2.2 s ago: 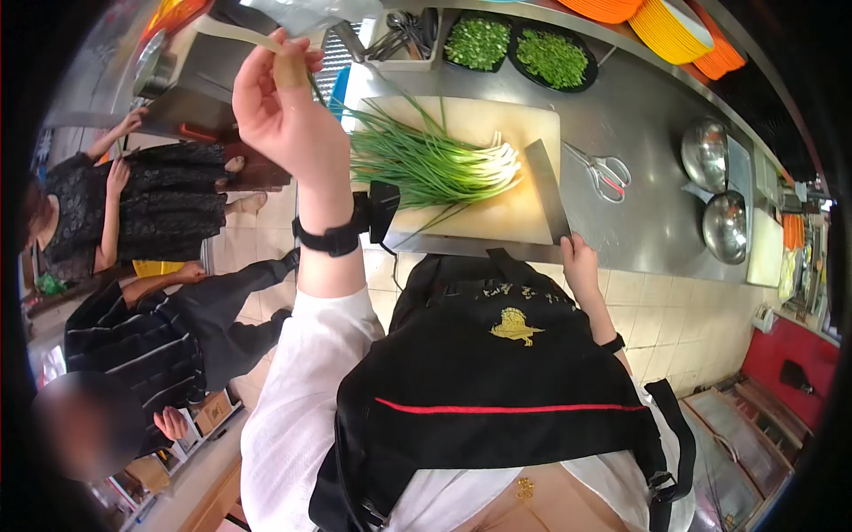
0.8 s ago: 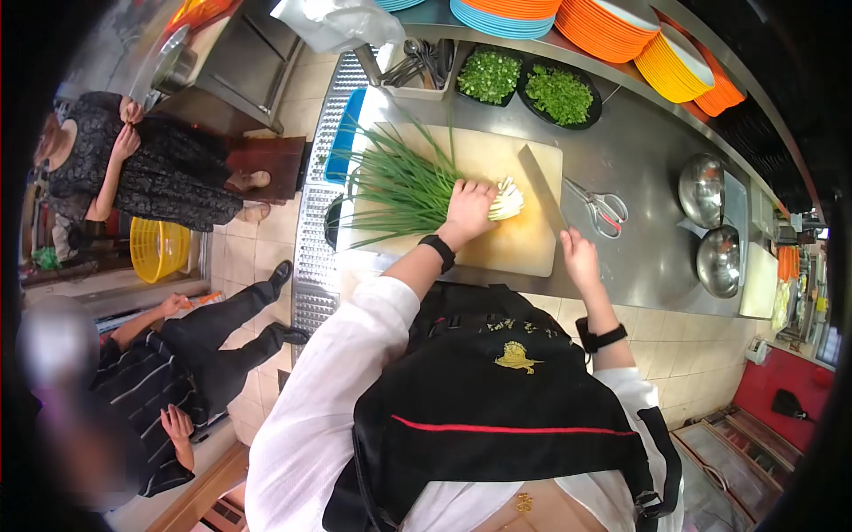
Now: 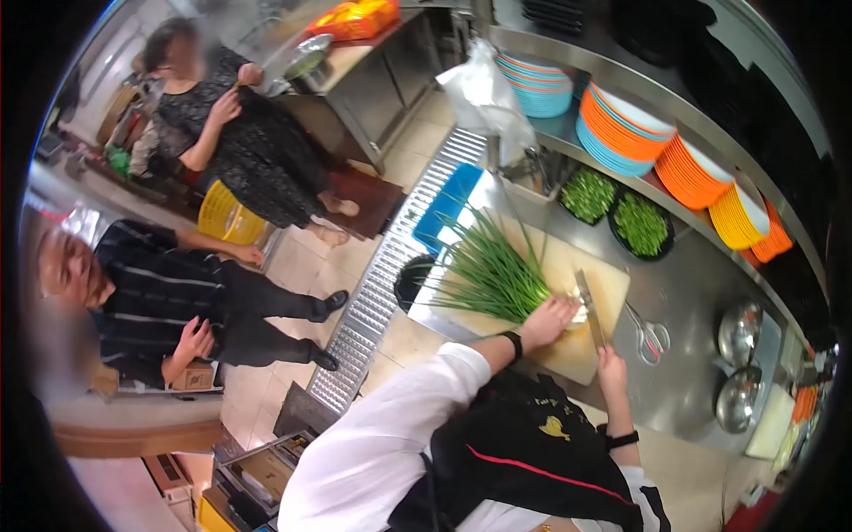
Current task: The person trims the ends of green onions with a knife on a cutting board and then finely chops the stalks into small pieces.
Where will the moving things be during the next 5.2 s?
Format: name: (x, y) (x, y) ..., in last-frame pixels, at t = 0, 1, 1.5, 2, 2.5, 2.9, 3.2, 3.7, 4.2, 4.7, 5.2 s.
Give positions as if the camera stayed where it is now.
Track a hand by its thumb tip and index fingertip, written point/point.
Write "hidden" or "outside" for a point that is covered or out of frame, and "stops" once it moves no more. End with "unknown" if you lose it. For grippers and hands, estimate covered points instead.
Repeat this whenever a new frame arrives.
cleaver knife: (591, 311) (595, 310) (594, 309) (595, 298) (618, 302) (626, 328) (621, 331) (599, 306) (589, 292) (585, 292) (579, 284)
bunch of green onions: (506, 277) (510, 281) (513, 283) (522, 282) (522, 282) (522, 282) (524, 282) (522, 283) (517, 282) stops
left hand: (566, 329)/(578, 301) (569, 319)/(583, 306) stops
right hand: (600, 348)/(603, 349) (606, 350)/(613, 330) (604, 354)/(607, 336) (614, 336)/(614, 319) (631, 336)/(633, 322) (634, 358)/(638, 354) (639, 356)/(642, 354) (617, 343)/(618, 336) (613, 329)/(613, 321) (608, 333)/(608, 327) (602, 326)/(601, 317)

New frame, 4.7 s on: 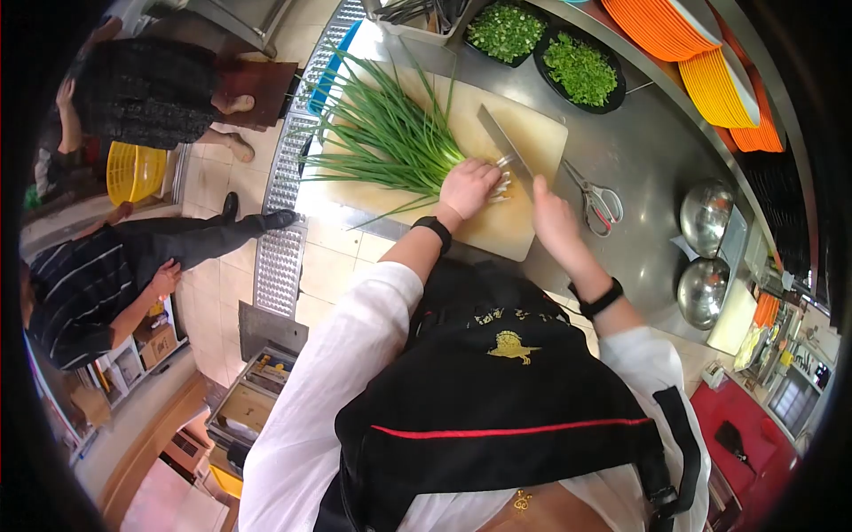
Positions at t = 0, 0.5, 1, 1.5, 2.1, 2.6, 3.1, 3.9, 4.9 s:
cleaver knife: (507, 149) (498, 139) (508, 148) (497, 141) (502, 150) (498, 143) (492, 146) (504, 171) (497, 161)
right hand: (542, 201)/(542, 193) (533, 192)/(532, 180) (539, 192)/(540, 183) (529, 196)/(531, 188) (535, 195)/(535, 189) (532, 183)/(532, 177) (523, 196)/(525, 190) (535, 232)/(537, 221) (528, 216)/(533, 208)

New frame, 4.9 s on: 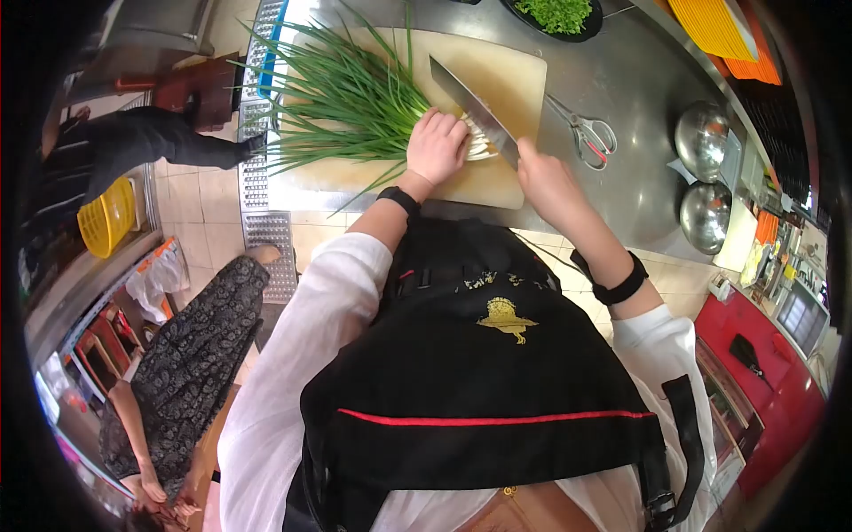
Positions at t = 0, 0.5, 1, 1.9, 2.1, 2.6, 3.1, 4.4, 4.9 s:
cleaver knife: (475, 110) (463, 107) (481, 120) (482, 128) (487, 139) (459, 116) (472, 126) (470, 109) (470, 108)
left hand: (466, 137)/(464, 131) (459, 141)/(463, 134) (462, 137)/(460, 131) (459, 137)/(456, 132) (460, 138)/(455, 132) (458, 138)/(455, 132) (453, 169)/(460, 127) (454, 155)/(452, 104) (449, 131)/(454, 116)
right hand: (521, 166)/(525, 156) (505, 167)/(509, 158) (526, 181)/(532, 177) (522, 190)/(528, 186) (525, 204)/(531, 200) (498, 184)/(502, 177) (511, 182)/(516, 178) (498, 173)/(502, 167) (498, 171)/(504, 170)

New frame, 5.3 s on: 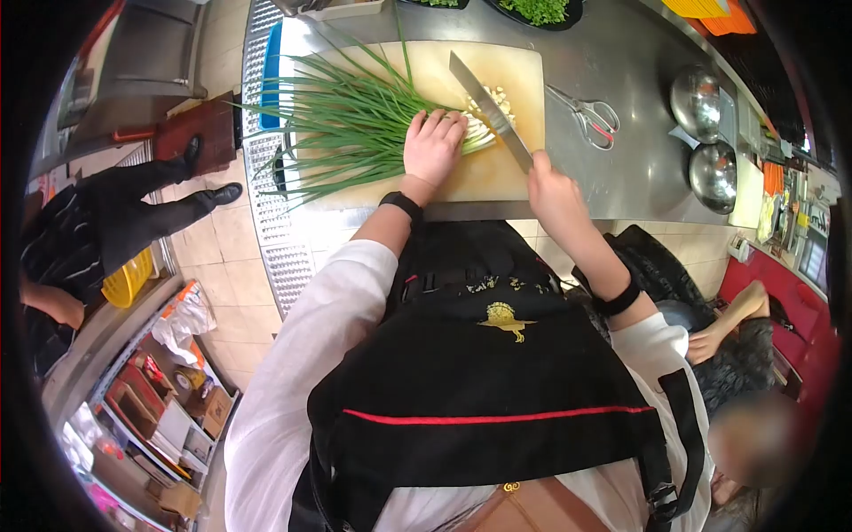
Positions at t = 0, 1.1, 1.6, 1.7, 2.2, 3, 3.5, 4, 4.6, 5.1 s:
cleaver knife: (491, 110) (467, 105) (485, 129) (483, 129) (467, 96) (463, 98) (449, 96) (470, 117) (457, 95) (471, 99)
left hand: (462, 129)/(464, 120) (462, 130)/(463, 119) (461, 128)/(460, 121) (461, 128)/(460, 121) (458, 129)/(457, 123) (456, 126)/(451, 124) (456, 125)/(451, 126) (457, 126)/(452, 126) (460, 133)/(453, 120) (446, 152)/(460, 112)
right hand: (533, 173)/(540, 171) (506, 165)/(510, 158) (526, 189)/(533, 184) (525, 190)/(530, 183) (504, 138)/(510, 133) (502, 145)/(509, 140) (483, 153)/(489, 141) (509, 171)/(514, 161) (498, 141)/(505, 136) (507, 151)/(512, 144)

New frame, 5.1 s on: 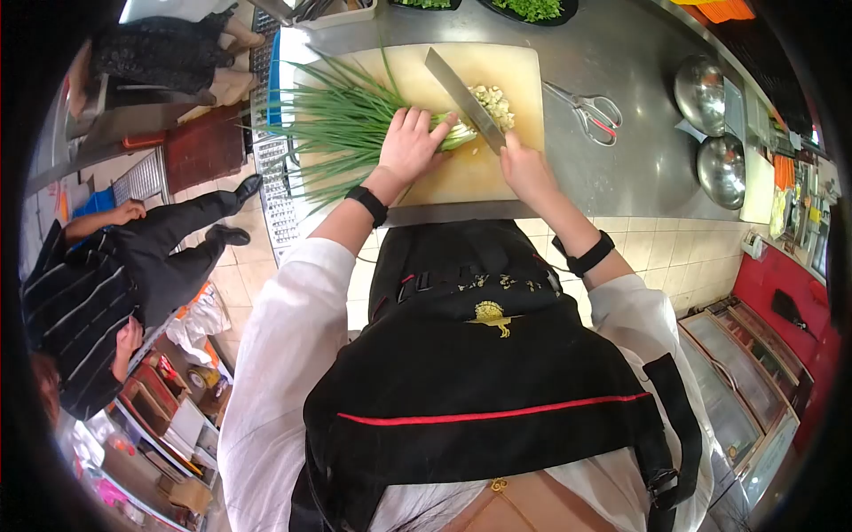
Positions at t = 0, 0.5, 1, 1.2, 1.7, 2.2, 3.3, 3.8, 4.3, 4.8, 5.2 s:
cleaver knife: (466, 100) (457, 94) (462, 98) (462, 98) (467, 112) (465, 108) (439, 81) (444, 97) (445, 94) (452, 110) (443, 101)
bunch of green onions: (369, 125) (373, 133) (370, 136) (370, 138) (369, 139) (370, 138) (369, 142) stops
left hand: (444, 153)/(455, 113) (465, 151)/(458, 103) (457, 142)/(447, 105) (451, 128)/(446, 109) (449, 122)/(444, 116) (450, 122)/(444, 117) (449, 125)/(443, 119) (448, 123)/(444, 119) (439, 131)/(441, 113) (438, 126)/(433, 115) (436, 126)/(431, 117)
right hand: (504, 151)/(509, 143) (494, 152)/(499, 142) (497, 152)/(503, 143) (500, 153)/(505, 145) (514, 167)/(519, 162) (508, 159)/(514, 154) (478, 120)/(487, 118) (483, 154)/(492, 152) (478, 142)/(488, 140) (497, 160)/(507, 157) (479, 156)/(489, 152)

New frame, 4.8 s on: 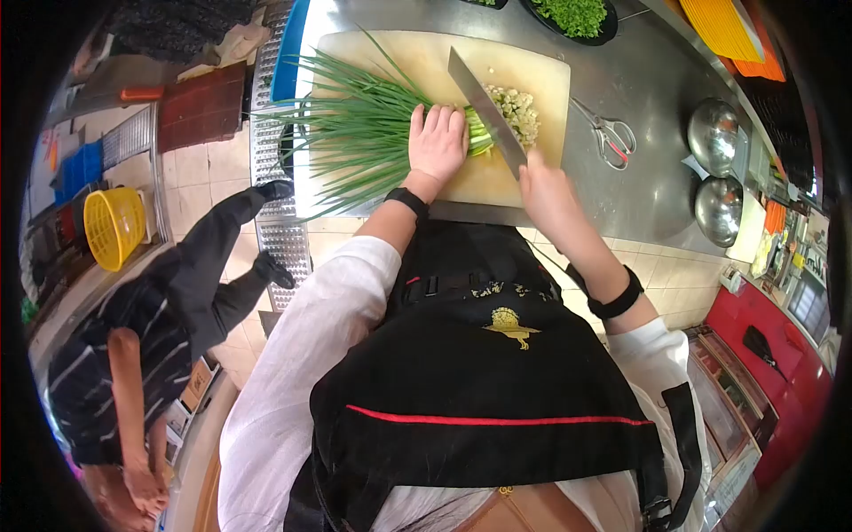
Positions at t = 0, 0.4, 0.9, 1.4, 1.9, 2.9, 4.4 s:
cleaver knife: (487, 110) (474, 99) (487, 111) (463, 88) (475, 87) (486, 108) (488, 104)
right hand: (524, 169)/(533, 167) (501, 160)/(511, 158) (521, 166)/(530, 164) (489, 145)/(498, 141) (502, 137)/(509, 132) (518, 159)/(525, 156) (517, 157)/(525, 157)

